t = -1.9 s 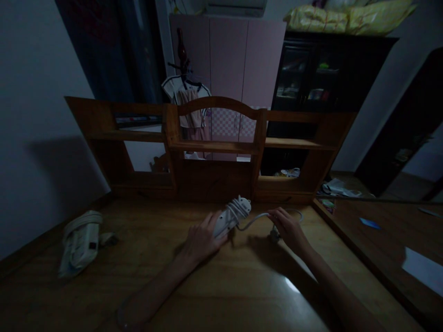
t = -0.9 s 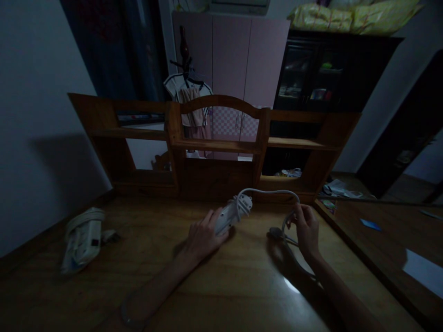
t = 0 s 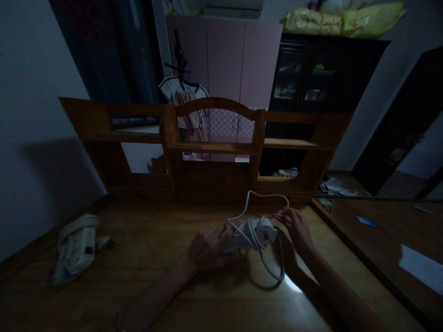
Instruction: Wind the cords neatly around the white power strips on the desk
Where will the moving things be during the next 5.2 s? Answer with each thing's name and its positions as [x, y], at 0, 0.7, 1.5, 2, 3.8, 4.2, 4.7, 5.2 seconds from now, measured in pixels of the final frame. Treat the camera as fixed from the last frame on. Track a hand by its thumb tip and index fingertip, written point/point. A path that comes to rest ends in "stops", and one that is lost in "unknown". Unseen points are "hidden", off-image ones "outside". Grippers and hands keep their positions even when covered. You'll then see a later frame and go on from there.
white power strip with grey cord: [248, 236] [230, 216] [223, 212] [258, 253] [257, 248] [219, 208] [215, 210] [214, 207]
left hand: [235, 254]/[238, 225] [226, 232]/[223, 208] [225, 225]/[214, 206] [240, 272]/[247, 240] [237, 262]/[250, 238] [222, 221]/[211, 205] [219, 218]/[210, 207] [218, 217]/[208, 207]
right hand: [288, 209]/[285, 212] [304, 209]/[300, 215] [291, 211]/[295, 209] unknown

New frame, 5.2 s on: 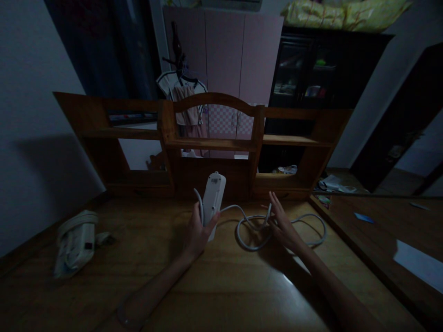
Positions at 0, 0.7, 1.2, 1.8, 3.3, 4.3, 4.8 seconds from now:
white power strip with grey cord: [213, 203] [216, 204] [217, 204] [218, 204] [220, 206] [243, 239] [232, 230]
left hand: [216, 213]/[207, 203] [220, 216]/[210, 203] [220, 216]/[210, 204] [221, 218]/[211, 205] [222, 220]/[212, 205] [228, 259]/[232, 224] [224, 252]/[221, 219]
right hand: [272, 220]/[273, 195] [281, 214]/[275, 201] [279, 215]/[273, 204] [278, 214]/[272, 206] [276, 215]/[274, 212] [263, 187]/[245, 182] unknown

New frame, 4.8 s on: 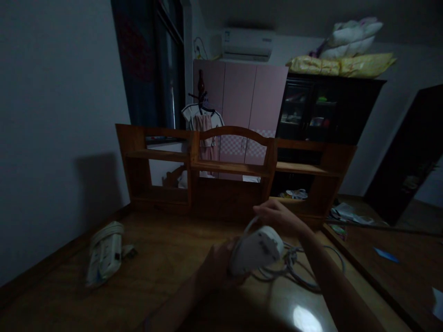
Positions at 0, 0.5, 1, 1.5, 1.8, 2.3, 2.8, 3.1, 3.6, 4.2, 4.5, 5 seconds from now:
white power strip with grey cord: [253, 253] [235, 224] [247, 245] [240, 254] [242, 258] [237, 249] [232, 261] [231, 260] [217, 238] [211, 230] [234, 239] [227, 244]
left hand: [245, 275]/[243, 240] [238, 238]/[227, 220] [249, 264]/[246, 240] [237, 240]/[249, 257] [241, 250]/[249, 257] [235, 236]/[244, 248] [231, 231]/[248, 253] [229, 230]/[244, 250] [218, 216]/[225, 223] [217, 217]/[211, 214] [237, 239]/[235, 230] [229, 230]/[224, 222]

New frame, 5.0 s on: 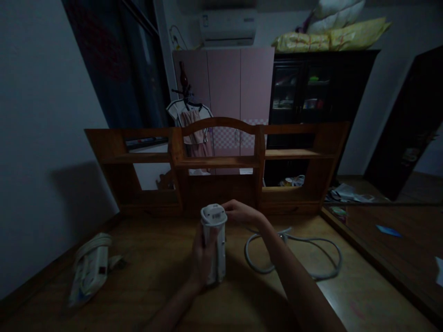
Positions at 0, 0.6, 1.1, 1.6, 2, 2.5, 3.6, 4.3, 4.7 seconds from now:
white power strip with grey cord: [215, 244] [206, 241] [199, 236] [215, 235] [230, 248] [204, 239] [212, 249] [219, 260] [227, 261]
left hand: [214, 229]/[211, 221] [205, 221]/[204, 217] [200, 216]/[195, 211] [224, 232]/[216, 218] [234, 258]/[231, 237] [203, 221]/[203, 216] [219, 225]/[217, 219] [235, 247]/[235, 236] [239, 263]/[239, 244]
right hand: [219, 216]/[216, 219] [226, 220]/[226, 219] [226, 214]/[229, 216] [216, 221]/[219, 221] [224, 233]/[221, 226] [223, 216]/[223, 219] [224, 226]/[229, 227] [217, 239]/[225, 231] [226, 237]/[228, 226]

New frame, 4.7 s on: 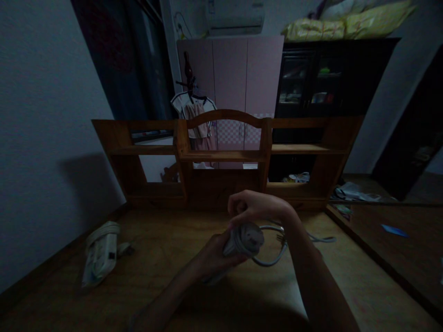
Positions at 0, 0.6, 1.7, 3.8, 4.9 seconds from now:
white power strip with grey cord: [232, 252] [219, 243] [209, 232] [255, 265] [212, 235]
left hand: [243, 255]/[243, 236] [231, 233]/[229, 225] [219, 218]/[214, 212] [257, 293]/[258, 256] [214, 214]/[220, 224]
right hand: [232, 229]/[233, 218] [227, 211]/[229, 217] [238, 210]/[237, 210] [220, 203]/[225, 201] [241, 212]/[242, 213]

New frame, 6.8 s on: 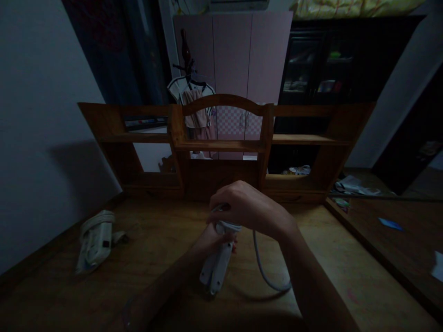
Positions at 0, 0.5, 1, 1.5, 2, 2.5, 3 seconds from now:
white power strip with grey cord: [219, 255] [224, 254] [226, 258] [222, 254] [219, 233] [209, 223] [210, 226]
left hand: [233, 233]/[231, 226] [241, 235]/[241, 240] [241, 246]/[244, 241] [235, 257]/[239, 239] [233, 227]/[230, 218] [220, 214]/[217, 210] [220, 215]/[220, 212]
right hand: [211, 219]/[215, 217] [217, 207]/[224, 201] [220, 219]/[223, 216] [237, 216]/[235, 220] [236, 210]/[224, 206] [233, 209]/[230, 211] [223, 213]/[232, 207]

